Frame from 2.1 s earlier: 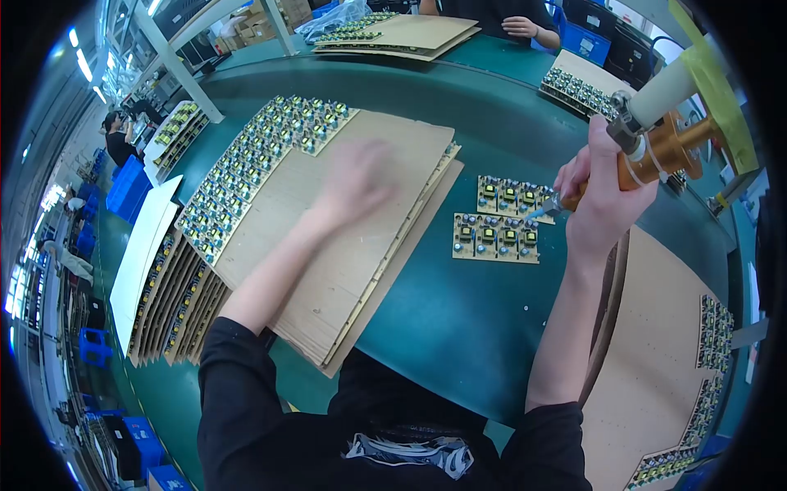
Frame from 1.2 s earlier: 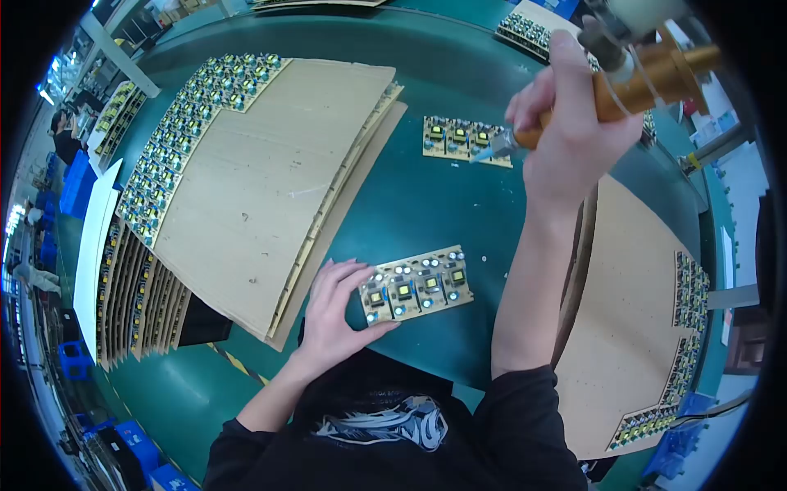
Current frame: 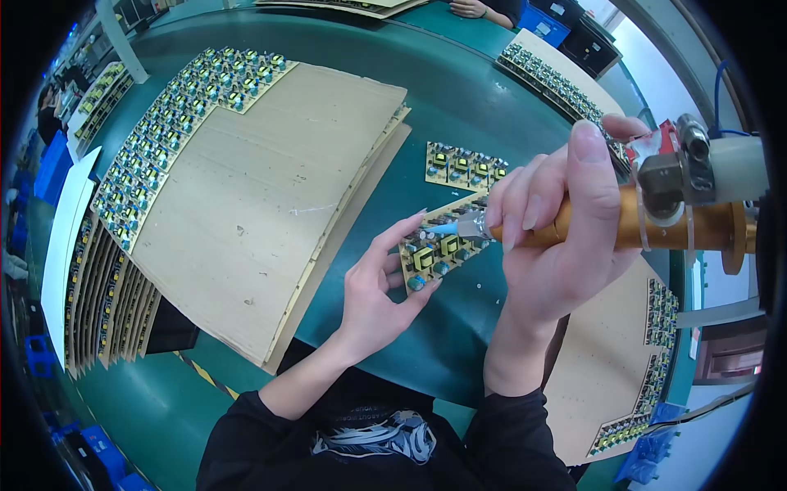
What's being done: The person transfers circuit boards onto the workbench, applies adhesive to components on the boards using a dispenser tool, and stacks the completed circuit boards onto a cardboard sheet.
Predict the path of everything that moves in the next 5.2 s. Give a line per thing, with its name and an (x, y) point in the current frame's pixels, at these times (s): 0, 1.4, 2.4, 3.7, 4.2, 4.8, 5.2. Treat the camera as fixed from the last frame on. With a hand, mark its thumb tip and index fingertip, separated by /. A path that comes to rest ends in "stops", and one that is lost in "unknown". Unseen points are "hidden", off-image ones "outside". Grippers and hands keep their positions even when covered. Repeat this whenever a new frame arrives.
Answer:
orange adhesive dispenser: (639, 218) (648, 210) (651, 199) (653, 191) (652, 187) (650, 223) (652, 227)
circuit board with yellow transformers: (445, 243) (458, 253) (451, 258) hidden (425, 260) (462, 260) (459, 262)
left hand: (436, 282)/(416, 213) (418, 293)/(390, 229) (401, 303)/(367, 245) unknown
right hand: (587, 134)/(593, 100) (594, 131)/(604, 109) (600, 123)/(602, 111) (610, 124)/(605, 110) (606, 115)/(609, 80) (590, 137)/(592, 104) (594, 136)/(596, 106)

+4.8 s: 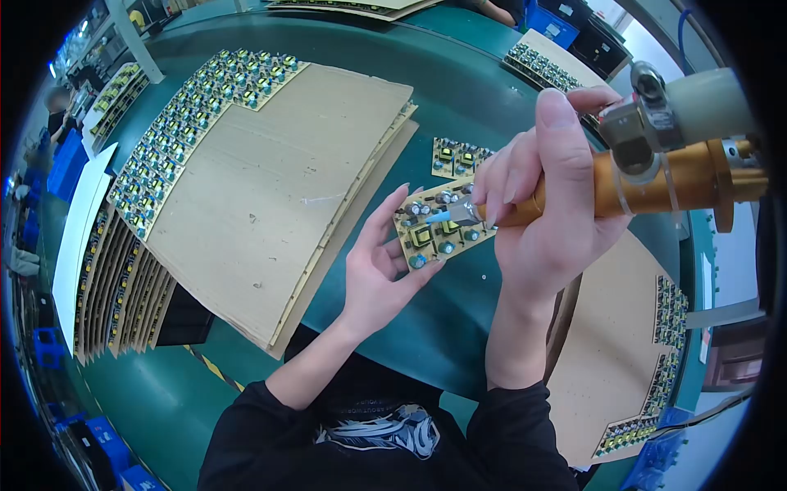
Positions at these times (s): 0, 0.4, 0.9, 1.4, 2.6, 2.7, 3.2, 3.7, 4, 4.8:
orange adhesive dispenser: (630, 182) (632, 185) (632, 185) (633, 183) (632, 174) (631, 172) (634, 161) (634, 163) (634, 161) (636, 156)
circuit board with yellow transformers: (445, 221) (446, 220) (444, 219) (441, 218) (434, 219) (432, 219) (426, 221) (421, 222) (417, 223) (407, 235)
right hand: (556, 101)/(563, 77) (560, 100)/(567, 77) (564, 98)/(573, 83) (570, 100)/(572, 72) (563, 85)/(565, 77) (561, 78)/(565, 66) (576, 90)/(582, 81) (578, 91)/(580, 87) (575, 83)/(580, 65) (584, 87)/(585, 88)

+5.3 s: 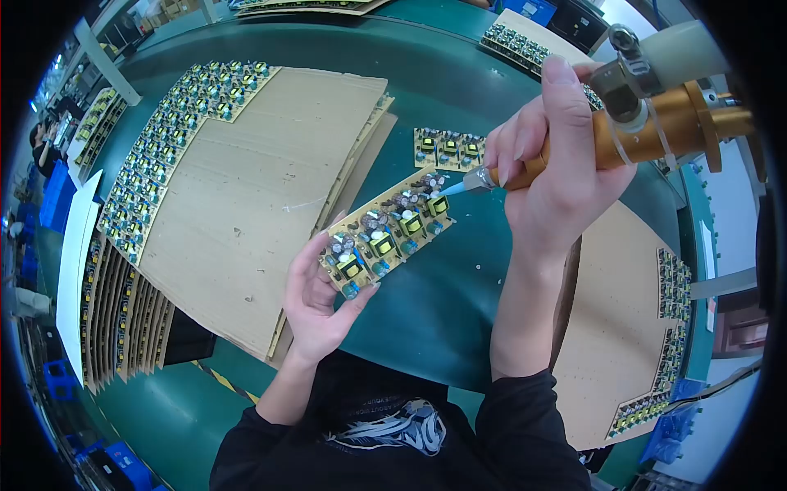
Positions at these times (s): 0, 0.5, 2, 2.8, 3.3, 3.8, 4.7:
orange adhesive dispenser: (627, 133) (625, 141) (624, 167) (623, 155) (623, 151) (622, 147) (626, 141)
circuit board with yellow transformers: (389, 227) (388, 220) (420, 182) (415, 191) (414, 188) (415, 193) hidden
right hand: (562, 62)/(559, 55) (541, 62)/(550, 33) (526, 80)/(538, 46) (522, 59)/(541, 33) (536, 75)/(548, 60) (544, 74)/(550, 63) (555, 68)/(554, 61)

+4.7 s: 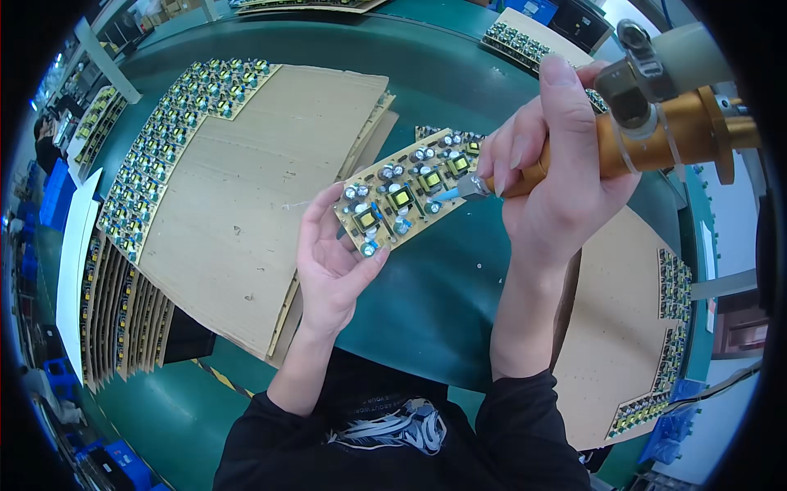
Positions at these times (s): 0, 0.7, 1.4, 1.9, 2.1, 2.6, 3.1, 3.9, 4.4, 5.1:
orange adhesive dispenser: (631, 140) (633, 138) (635, 130) (630, 128) (629, 128) (632, 124) (629, 122) (632, 127) (642, 125) (638, 122)
circuit board with yellow transformers: hidden (407, 200) (392, 203) (395, 210) (395, 211) (406, 250) (403, 249) (350, 311) (191, 154) (189, 165)
right hand: (560, 65)/(558, 58) (563, 64)/(559, 61) (576, 63)/(569, 57) (578, 64)/(571, 69) (575, 62)/(569, 50) (588, 58)/(585, 49) (588, 62)/(581, 80) (577, 67)/(584, 46) (585, 63)/(587, 100) (588, 65)/(586, 90)

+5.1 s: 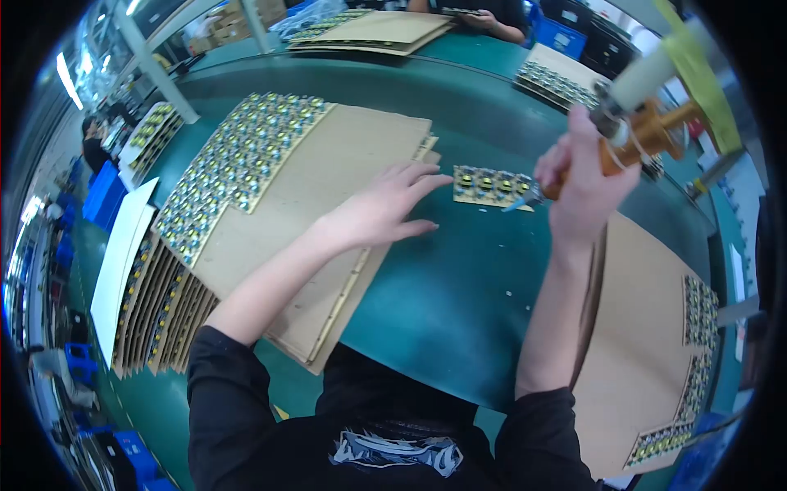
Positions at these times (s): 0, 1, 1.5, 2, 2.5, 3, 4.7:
orange adhesive dispenser: (625, 147) (610, 144) (598, 161) (598, 170) (593, 175) (595, 169) (599, 156)
circuit board with yellow transformers: (493, 188) (456, 311) (456, 283) (468, 254) (467, 250) (464, 251) (449, 256)
left hand: (432, 226)/(446, 175) (422, 341)/(434, 289) (442, 314)/(428, 254) (457, 290)/(433, 225) (463, 286)/(437, 219) (454, 290)/(427, 225) (434, 304)/(396, 237)
right hand: (578, 105)/(581, 127) (594, 94)/(587, 108) (533, 113)/(541, 78) (526, 116)/(534, 90) (526, 124)/(533, 98) (524, 111)/(536, 72) (537, 111)/(542, 84)

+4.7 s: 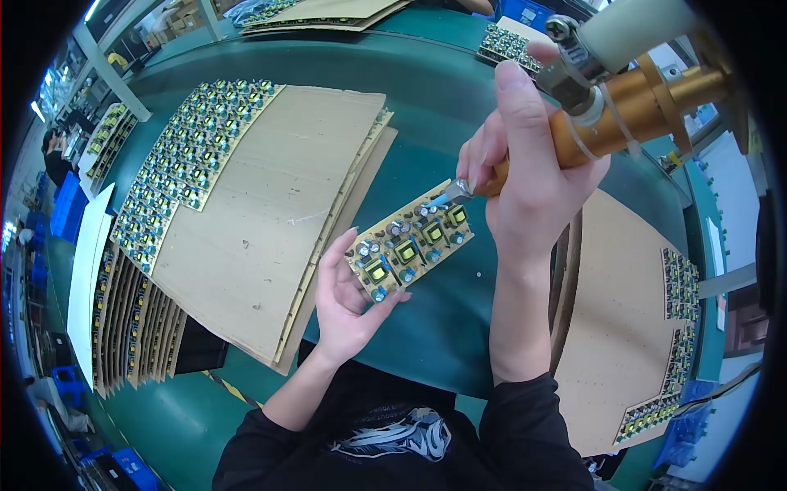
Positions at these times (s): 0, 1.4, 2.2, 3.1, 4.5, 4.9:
orange adhesive dispenser: (588, 128) (591, 125) (588, 126) (584, 152) (588, 141) (586, 142)
circuit board with yellow transformers: (409, 243) hidden (394, 245) hidden hidden (413, 222)
right hand: (509, 71)/(513, 40) (525, 79)/(511, 99) (518, 75)/(527, 56) (477, 84)/(501, 64) (491, 84)/(503, 80) (495, 77)/(503, 52)

